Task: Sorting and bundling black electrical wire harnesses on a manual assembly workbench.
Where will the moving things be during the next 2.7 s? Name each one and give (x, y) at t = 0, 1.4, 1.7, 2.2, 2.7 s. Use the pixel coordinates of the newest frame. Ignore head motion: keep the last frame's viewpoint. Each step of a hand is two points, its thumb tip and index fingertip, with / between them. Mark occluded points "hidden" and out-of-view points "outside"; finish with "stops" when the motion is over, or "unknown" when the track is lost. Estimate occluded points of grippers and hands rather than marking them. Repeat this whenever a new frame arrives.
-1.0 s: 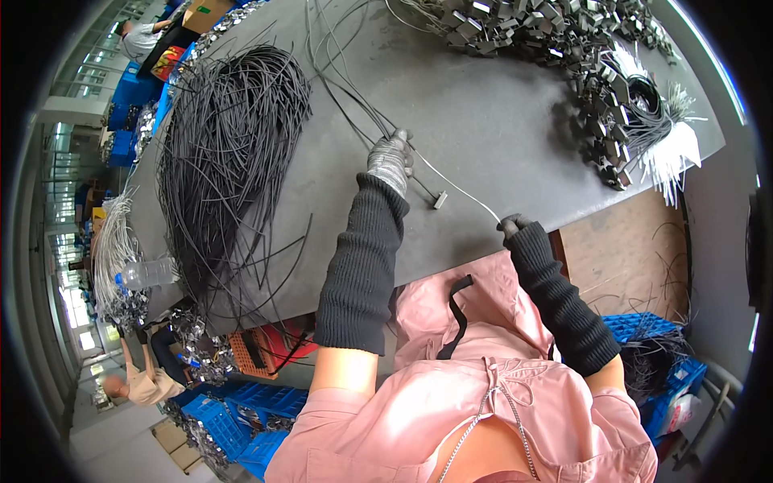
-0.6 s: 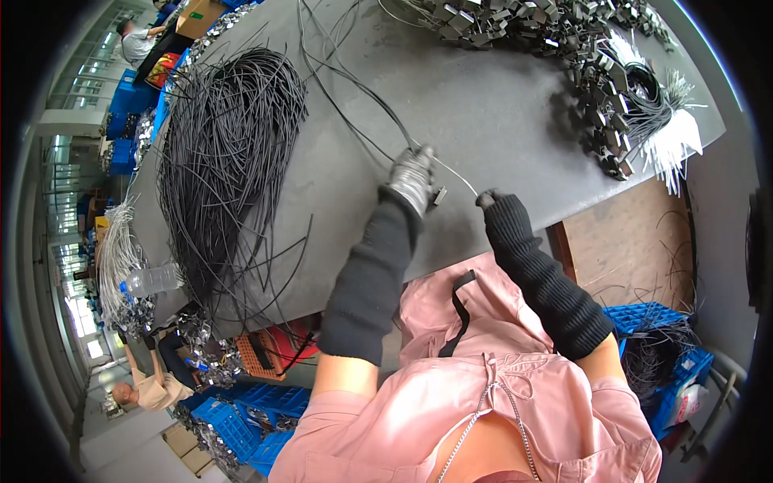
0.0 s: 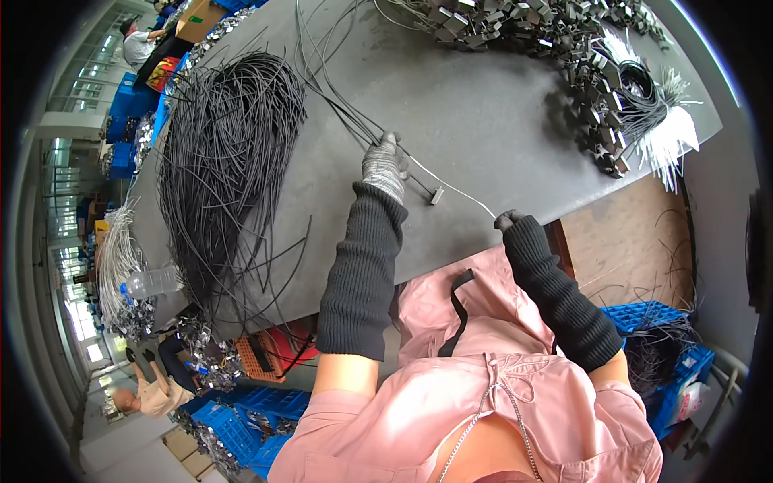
black-sleeved wire with metal connector: (382, 130) (355, 100) stops
bunch of thin black sleeves: (337, 104) (326, 128) (329, 127) (332, 130) (324, 124)
left hand: (391, 131)/(399, 137) (366, 186)/(377, 193) (372, 188)/(382, 191) (377, 189)/(382, 192) (359, 183)/(367, 188)
right hand: (503, 221)/(499, 225) (494, 77)/(500, 69) (480, 52)/(490, 50) (482, 72)/(491, 69) (523, 150)/(528, 157)

